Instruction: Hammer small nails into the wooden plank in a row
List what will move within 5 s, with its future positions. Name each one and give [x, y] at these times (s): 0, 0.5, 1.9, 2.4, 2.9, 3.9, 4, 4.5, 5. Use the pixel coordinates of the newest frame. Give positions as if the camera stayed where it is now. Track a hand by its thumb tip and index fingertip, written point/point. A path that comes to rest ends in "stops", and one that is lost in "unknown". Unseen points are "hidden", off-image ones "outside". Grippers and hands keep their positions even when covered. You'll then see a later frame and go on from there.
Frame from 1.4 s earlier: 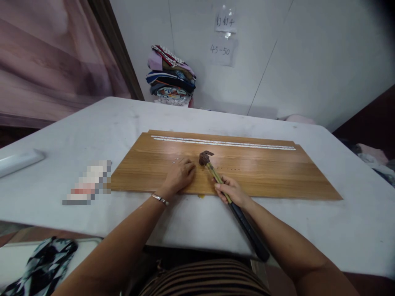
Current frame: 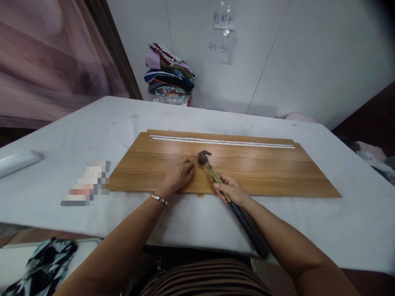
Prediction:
left hand: [194, 168]/[194, 170] [176, 159]/[178, 159] [188, 163]/[188, 164] [202, 162]/[201, 163] [203, 161]/[202, 163] [204, 164]/[204, 165] [204, 164]/[204, 163] [192, 163]/[193, 164] [192, 164]/[193, 166]
right hand: [215, 185]/[213, 183] [215, 185]/[214, 183] [220, 179]/[220, 178] [220, 179]/[219, 177] [220, 179]/[219, 178] [222, 182]/[219, 179] stops

